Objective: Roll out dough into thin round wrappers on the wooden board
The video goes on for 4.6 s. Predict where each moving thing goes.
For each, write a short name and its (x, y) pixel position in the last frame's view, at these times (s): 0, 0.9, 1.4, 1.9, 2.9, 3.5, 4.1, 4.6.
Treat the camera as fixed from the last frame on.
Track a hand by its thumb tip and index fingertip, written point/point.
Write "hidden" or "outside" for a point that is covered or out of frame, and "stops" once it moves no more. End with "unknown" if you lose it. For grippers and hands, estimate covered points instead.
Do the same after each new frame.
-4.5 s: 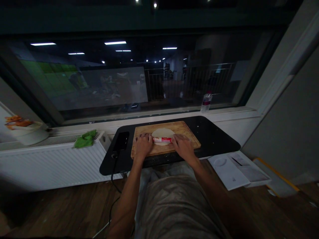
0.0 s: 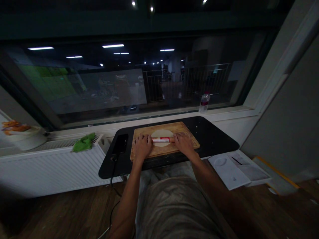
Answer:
right hand: (174, 134)/(174, 136) (173, 135)/(173, 136) (173, 137)/(172, 135) (169, 135)/(169, 135) (168, 141)/(169, 134) (167, 138)/(168, 134) (167, 136)/(168, 133) (169, 140)/(169, 134)

